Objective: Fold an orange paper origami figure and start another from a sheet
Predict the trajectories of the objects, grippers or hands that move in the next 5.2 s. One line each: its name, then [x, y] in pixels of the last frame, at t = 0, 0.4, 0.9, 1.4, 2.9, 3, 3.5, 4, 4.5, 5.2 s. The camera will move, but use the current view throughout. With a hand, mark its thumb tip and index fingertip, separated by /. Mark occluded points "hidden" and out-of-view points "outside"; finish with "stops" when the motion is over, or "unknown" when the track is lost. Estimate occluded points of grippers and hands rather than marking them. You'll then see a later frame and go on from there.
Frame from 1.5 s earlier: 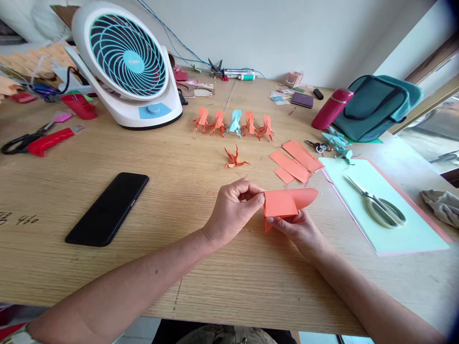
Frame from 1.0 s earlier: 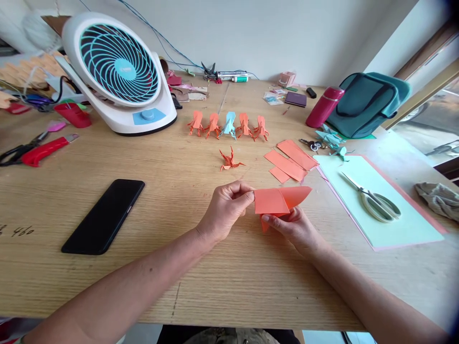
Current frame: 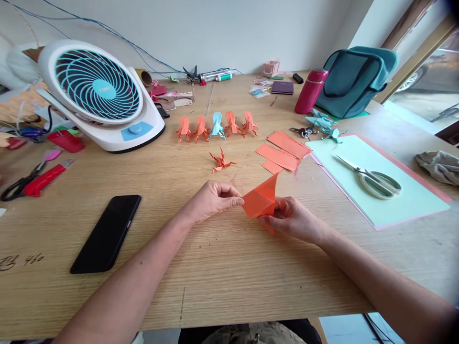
folded orange origami paper: [262, 200] [252, 181] [251, 173] [253, 174] [242, 183] [242, 182] [245, 183] [243, 183] [257, 182] [244, 178]
left hand: [250, 205]/[242, 206] [243, 185]/[233, 192] [243, 184]/[234, 190] [243, 189]/[237, 194] [249, 200]/[244, 194] [249, 200]/[244, 195] [252, 201]/[248, 201] [249, 198]/[243, 197] [267, 209]/[264, 214] [260, 196]/[249, 204]
right hand: [260, 224]/[267, 225] [265, 206]/[268, 208] [270, 192]/[272, 198] [278, 187]/[277, 194] [278, 190]/[272, 185] [280, 190]/[274, 184] [282, 186]/[279, 189] [284, 187]/[282, 193] [289, 196]/[280, 193] [271, 195]/[266, 201]

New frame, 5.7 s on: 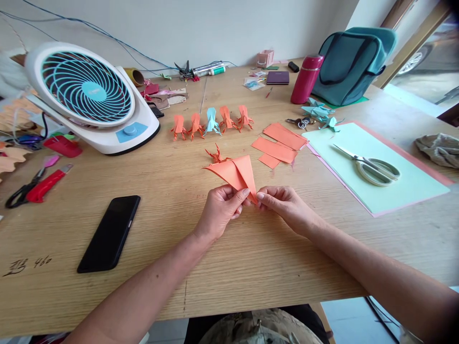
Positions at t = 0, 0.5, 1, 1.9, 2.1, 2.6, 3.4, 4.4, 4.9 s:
folded orange origami paper: [237, 174] [238, 176] [234, 181] [243, 195] [244, 197] [246, 194] [249, 194] [250, 196] [252, 199]
left hand: [254, 189]/[246, 200] [258, 195]/[248, 201] [252, 190]/[238, 199] [260, 201]/[260, 198] [259, 203]/[259, 201] [261, 205]/[259, 203] [264, 204]/[259, 206] [261, 207]/[261, 205] [261, 211]/[258, 212]
right hand: [254, 196]/[259, 209] [251, 203]/[258, 207] [247, 208]/[257, 213] [257, 204]/[261, 200] [256, 207]/[261, 204] [261, 196]/[262, 201] [268, 185]/[264, 198] [258, 203]/[260, 205] [259, 200]/[259, 203]

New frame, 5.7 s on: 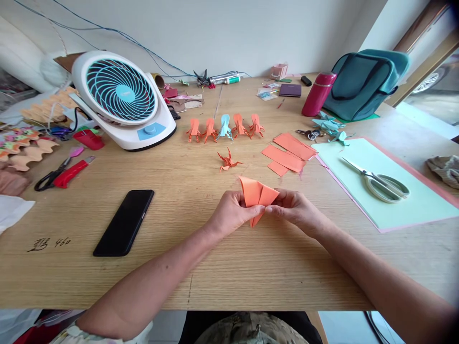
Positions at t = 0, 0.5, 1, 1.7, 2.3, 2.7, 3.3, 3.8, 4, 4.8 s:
right hand: [265, 210]/[264, 206] [257, 211]/[262, 223] [258, 213]/[264, 225] [257, 214]/[266, 225] [257, 215]/[266, 226] [257, 214]/[266, 225] [257, 213]/[263, 224] [257, 212]/[263, 224] [258, 212]/[265, 223] [262, 218]/[272, 229]

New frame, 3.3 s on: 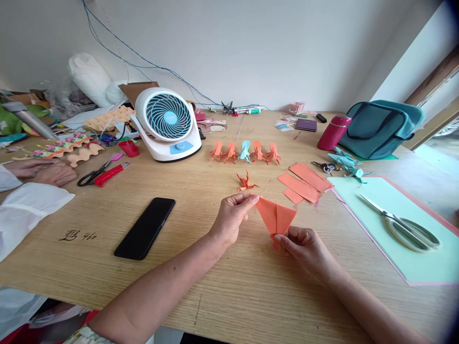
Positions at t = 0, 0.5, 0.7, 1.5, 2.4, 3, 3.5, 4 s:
folded orange origami paper: [275, 217] [274, 216] [275, 215] [272, 227] [269, 242] [269, 233] [277, 238] [281, 244]
left hand: [261, 196]/[260, 201] [257, 192]/[260, 195] [254, 190]/[259, 192] [267, 215]/[262, 222] [269, 239]/[260, 245] [271, 225]/[259, 233] [276, 226]/[257, 236] [288, 232]/[266, 242]
right hand: [273, 238]/[278, 251] [273, 237]/[277, 251] [275, 237]/[280, 250] [278, 244]/[287, 258] [281, 258]/[294, 269] [285, 247]/[294, 261] [285, 220]/[281, 220] [284, 223]/[287, 233]

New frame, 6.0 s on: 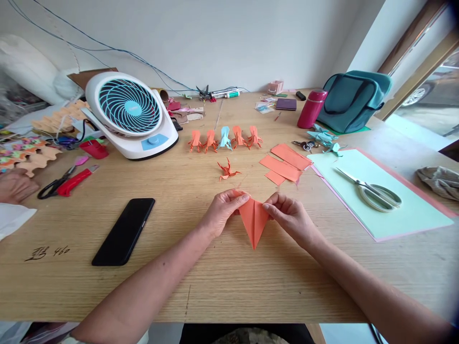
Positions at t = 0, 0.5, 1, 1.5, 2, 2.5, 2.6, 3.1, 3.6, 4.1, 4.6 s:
folded orange origami paper: [253, 219] [251, 224] [245, 223] [252, 219] [260, 203] [262, 196] [264, 191] stops
left hand: [251, 197]/[249, 201] [262, 208]/[255, 214] [256, 205]/[243, 211] [239, 189]/[235, 196] [245, 204]/[254, 197] [247, 204]/[254, 193] [246, 198]/[252, 189] [257, 208]/[252, 216] [259, 209]/[251, 216] [259, 209]/[250, 217] [253, 203]/[254, 204]
right hand: [263, 204]/[268, 212] [258, 210]/[264, 218] [257, 213]/[269, 224] [267, 207]/[280, 223] [276, 194]/[287, 211] [279, 192]/[287, 208] [282, 191]/[287, 206] [281, 192]/[283, 206] [279, 192]/[281, 207] [280, 191]/[282, 209] [284, 191]/[275, 183]

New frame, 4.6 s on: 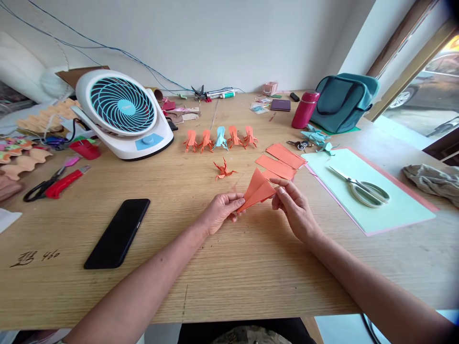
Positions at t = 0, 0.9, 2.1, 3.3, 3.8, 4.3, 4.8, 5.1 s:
folded orange origami paper: [258, 190] [253, 203] [260, 243] [267, 239] [267, 241] [263, 237] stops
left hand: [249, 201]/[250, 203] [237, 188]/[238, 191] [251, 233]/[258, 231] [264, 231]/[261, 231] [252, 228]/[256, 228] [240, 221]/[238, 225] [235, 222]/[238, 228] [241, 224]/[240, 227]
right hand: [279, 188]/[270, 181] [261, 204]/[259, 201] [263, 233]/[263, 235] [281, 233]/[281, 231] [267, 233]/[274, 236] [263, 228]/[274, 237] [262, 228]/[263, 235] [262, 225]/[264, 233]

